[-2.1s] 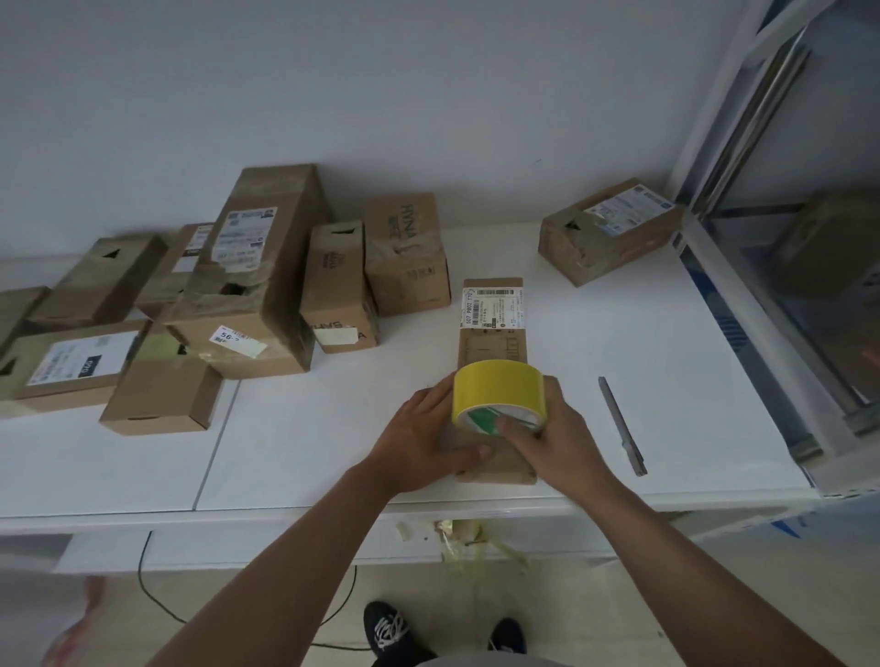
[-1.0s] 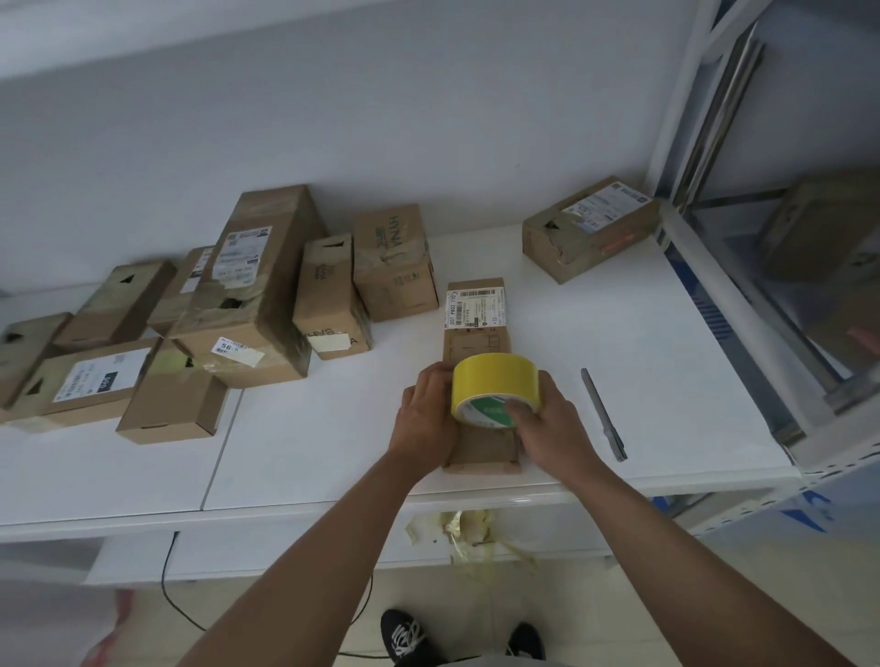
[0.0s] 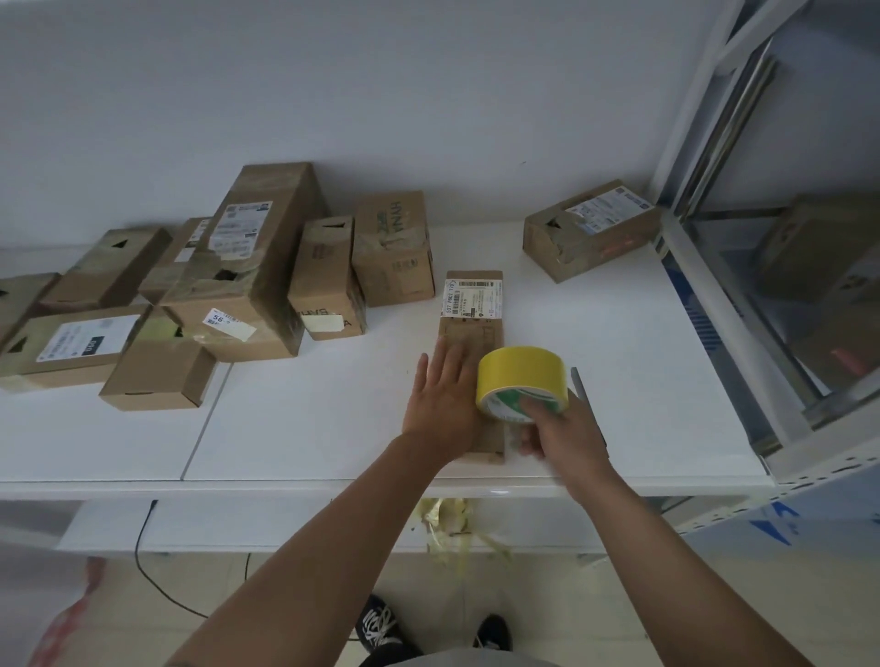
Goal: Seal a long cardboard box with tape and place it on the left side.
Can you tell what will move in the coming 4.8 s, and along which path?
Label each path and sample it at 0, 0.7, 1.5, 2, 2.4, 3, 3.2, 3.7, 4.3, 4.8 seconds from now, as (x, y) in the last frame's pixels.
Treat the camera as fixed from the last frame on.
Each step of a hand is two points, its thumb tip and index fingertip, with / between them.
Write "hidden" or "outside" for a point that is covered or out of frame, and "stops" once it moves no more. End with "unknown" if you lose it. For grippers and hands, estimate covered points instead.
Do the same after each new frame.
yellow tape roll: (523, 384) (514, 382) (543, 394) (542, 394) (539, 390) (518, 367) (482, 361) (471, 360) (478, 360) (522, 367)
left hand: (478, 394)/(470, 347) (477, 398)/(468, 349) (492, 377)/(469, 345) (489, 394)/(472, 348) (453, 380)/(452, 346) (455, 373)/(454, 365) (450, 386)/(469, 394) (448, 380)/(460, 358) (447, 381)/(458, 370) (457, 373)/(457, 361)
right hand: (524, 401)/(525, 403) (516, 386)/(533, 378) (555, 400)/(559, 389) (552, 404)/(557, 391) (553, 395)/(552, 381) (491, 388)/(503, 372) (481, 378)/(495, 359) (471, 373)/(490, 364) (472, 379)/(491, 362) (525, 381)/(532, 365)

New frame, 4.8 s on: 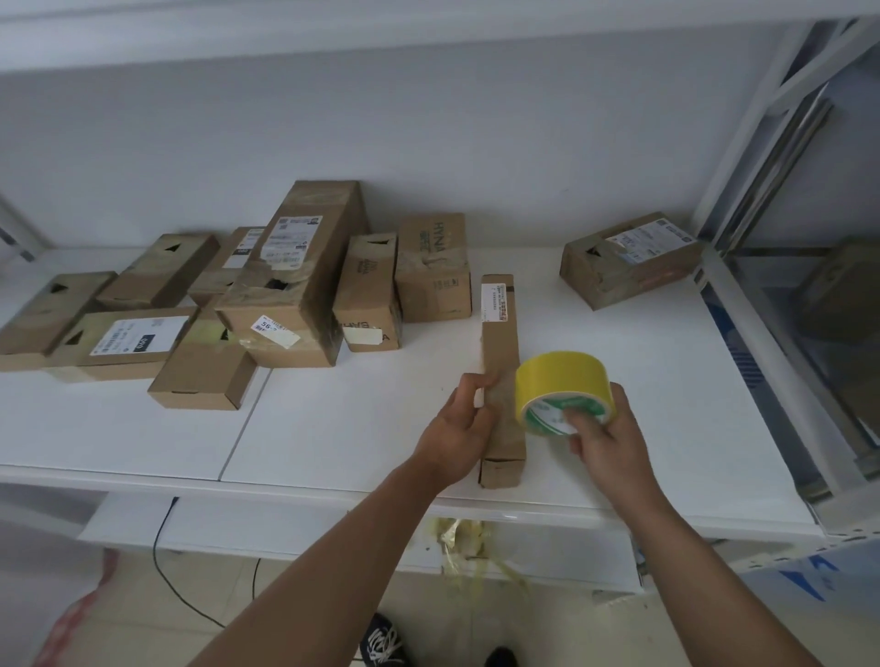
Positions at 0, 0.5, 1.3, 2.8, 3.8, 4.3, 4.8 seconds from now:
long narrow cardboard box with red stripe: (500, 377) (501, 378) (495, 372) (512, 382) (514, 384) (514, 383) (512, 391)
yellow tape roll: (564, 393) (569, 401) (539, 402) (530, 409) (540, 407) (530, 410) (574, 405)
left hand: (497, 395)/(496, 383) (505, 389)/(508, 375) (484, 406)/(495, 375) (483, 433)/(484, 377) (483, 399)/(486, 384) (497, 410)/(486, 388) (480, 406)/(483, 384)
right hand: (566, 408)/(575, 393) (558, 421)/(561, 416) (532, 414)/(543, 398) (533, 415)/(546, 397) (539, 414)/(552, 403) (542, 414)/(555, 395) (584, 416)/(582, 405)

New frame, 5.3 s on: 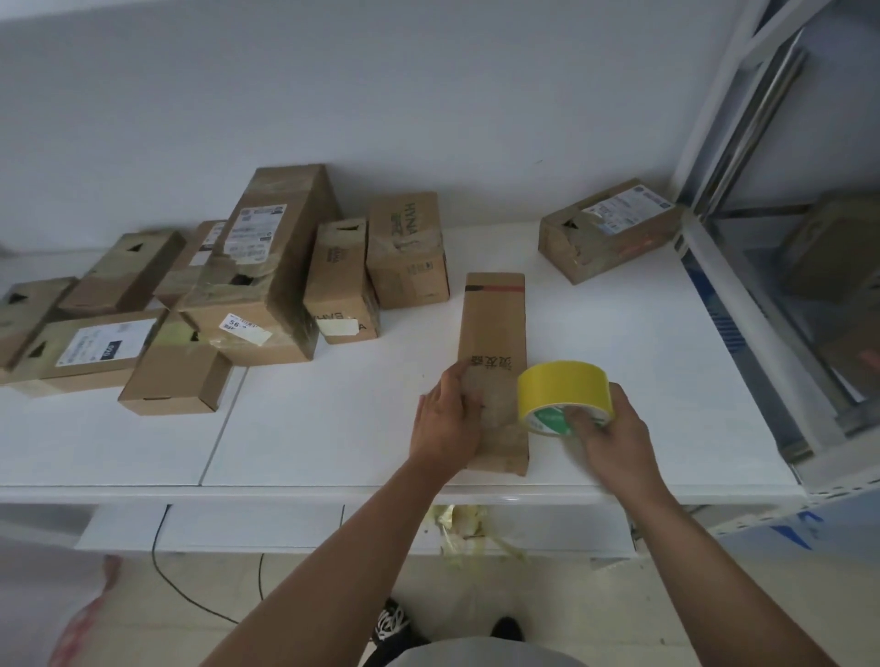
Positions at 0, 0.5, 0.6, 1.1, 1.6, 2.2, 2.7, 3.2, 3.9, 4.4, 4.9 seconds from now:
yellow tape roll: (565, 397) (568, 399) (567, 398) (564, 394) (565, 395) (565, 395) (585, 395) (585, 406) (582, 404) (582, 404) (596, 408)
slim metal utility knife: hidden hidden hidden hidden hidden hidden hidden hidden (681, 384) (618, 349) (614, 344)
left hand: (473, 393)/(467, 361) (489, 394)/(470, 353) (497, 393)/(483, 352) (458, 397)/(456, 375) (477, 402)/(452, 361) (486, 387)/(484, 352) (504, 375)/(479, 340) (520, 370)/(502, 332) (528, 370)/(503, 332) (529, 370)/(504, 334) (532, 377)/(490, 333)
right hand: (570, 404)/(581, 388) (571, 407)/(579, 397) (569, 405)/(579, 396) (567, 401)/(577, 389) (569, 400)/(581, 386) (567, 400)/(579, 388) (604, 404)/(615, 381) (586, 433)/(606, 375) (678, 388)/(652, 390) (591, 356)/(587, 360) (578, 376)/(598, 374)

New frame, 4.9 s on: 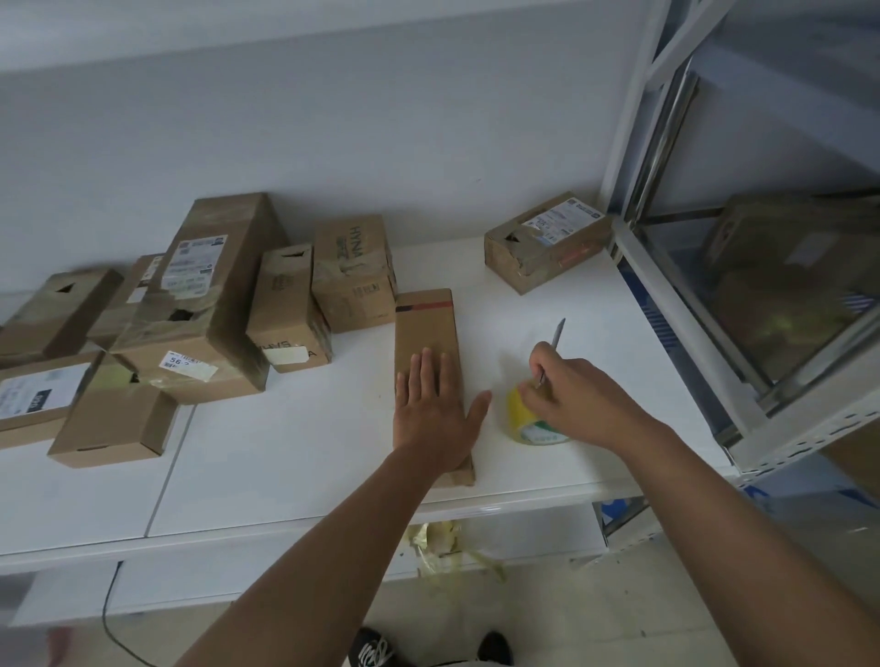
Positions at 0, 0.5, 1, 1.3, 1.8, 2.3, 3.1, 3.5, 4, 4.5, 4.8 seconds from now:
yellow tape roll: (539, 414) (570, 411) stops
slim metal utility knife: (551, 351) (581, 348) (521, 326) (507, 295) (462, 324) (465, 307) (498, 291) (498, 305) (487, 353) (481, 368) (477, 366)
left hand: (483, 389)/(441, 349) (482, 389)/(438, 350) (475, 387)/(437, 350) (474, 389)/(436, 350) (470, 391)/(435, 350) (472, 395)/(435, 352) (458, 404)/(443, 360) (455, 406)/(433, 367) (442, 405)/(429, 369) stops
right hand: (524, 384)/(542, 380) (546, 390)/(571, 378) (476, 330)/(500, 319) (502, 331)/(474, 310) (483, 330)/(476, 342) (485, 334)/(473, 337) (515, 308)/(497, 303) (496, 295)/(493, 316) (477, 345)/(486, 351) (470, 360)/(479, 367) (467, 358)/(476, 365)

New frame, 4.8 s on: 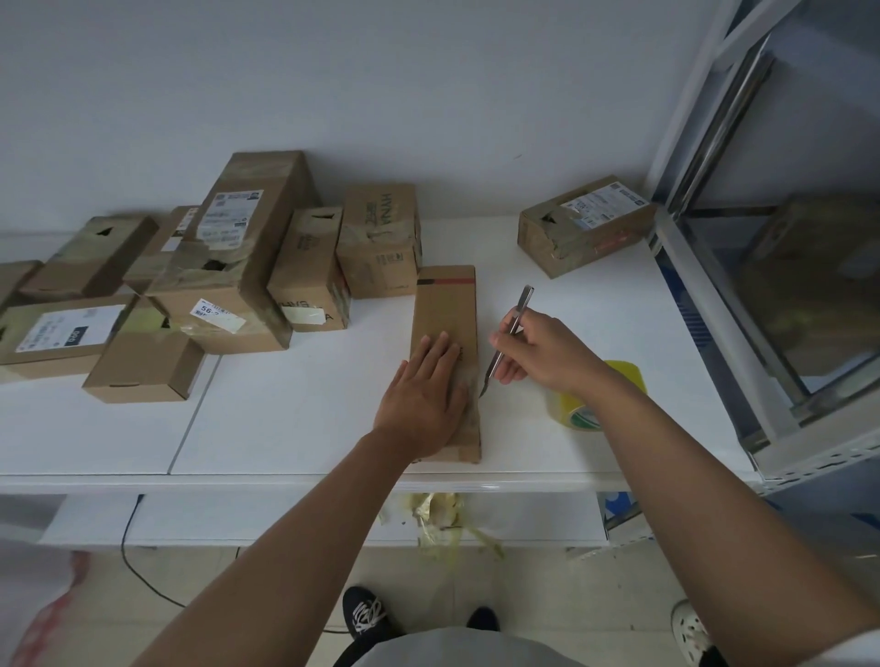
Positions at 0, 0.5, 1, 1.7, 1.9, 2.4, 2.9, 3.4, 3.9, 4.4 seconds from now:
long narrow cardboard box with red stripe: (445, 360) (446, 360) (446, 361) (446, 361) (447, 361) (445, 360) (446, 361) (447, 361) (445, 325) (376, 299)
slim metal utility knife: (506, 341) (514, 321) (529, 331) stops
left hand: (461, 378)/(451, 342) (481, 394)/(453, 339) (480, 392)/(454, 339) (478, 385)/(456, 340) (476, 386)/(454, 340) (485, 398)/(454, 340) (484, 399)/(454, 341) (482, 398)/(454, 341) (497, 396)/(450, 316) (381, 351)/(373, 334)
right hand: (494, 334)/(502, 343) (517, 339)/(507, 317) (496, 353)/(511, 371) (509, 378)/(512, 388) (515, 377)/(517, 389) (510, 386)/(521, 387) (507, 396)/(521, 368) (500, 373)/(512, 350) (459, 323)/(477, 323) (389, 328)/(388, 312)

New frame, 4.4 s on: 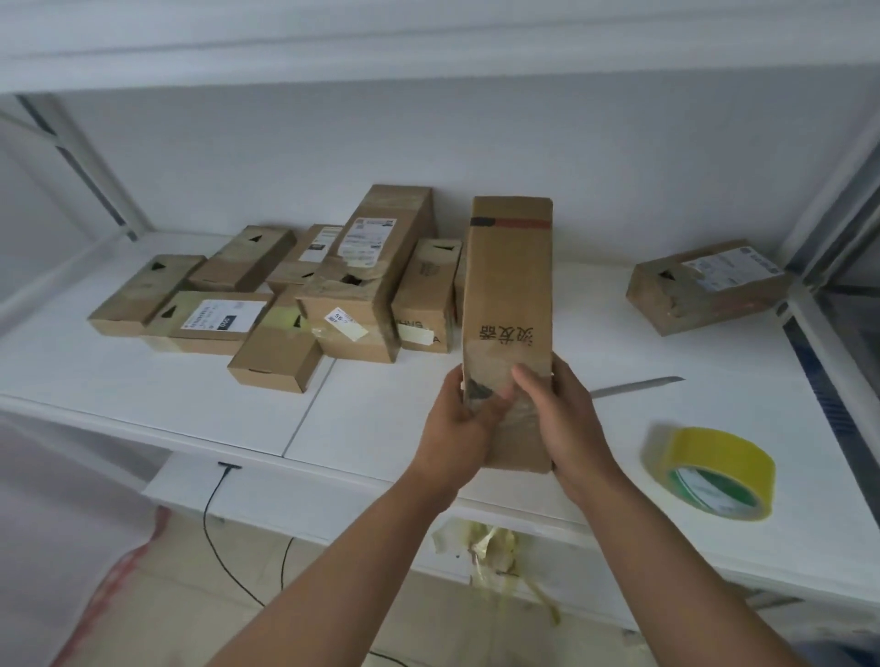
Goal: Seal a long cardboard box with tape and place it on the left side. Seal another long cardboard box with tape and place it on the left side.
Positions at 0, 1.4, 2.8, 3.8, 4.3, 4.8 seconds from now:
long narrow cardboard box with red stripe: (509, 333) (56, 353) (52, 307) (108, 256) stops
left hand: (509, 382)/(497, 365) outside/(27, 380) outside/(6, 325) (15, 327)/(41, 323) (51, 324)/(73, 318) (117, 326)/(129, 327)
right hand: (518, 362)/(516, 346) (15, 372)/(28, 364) outside (78, 293)/(76, 280) (98, 285)/(133, 282) (120, 342)/(146, 324)

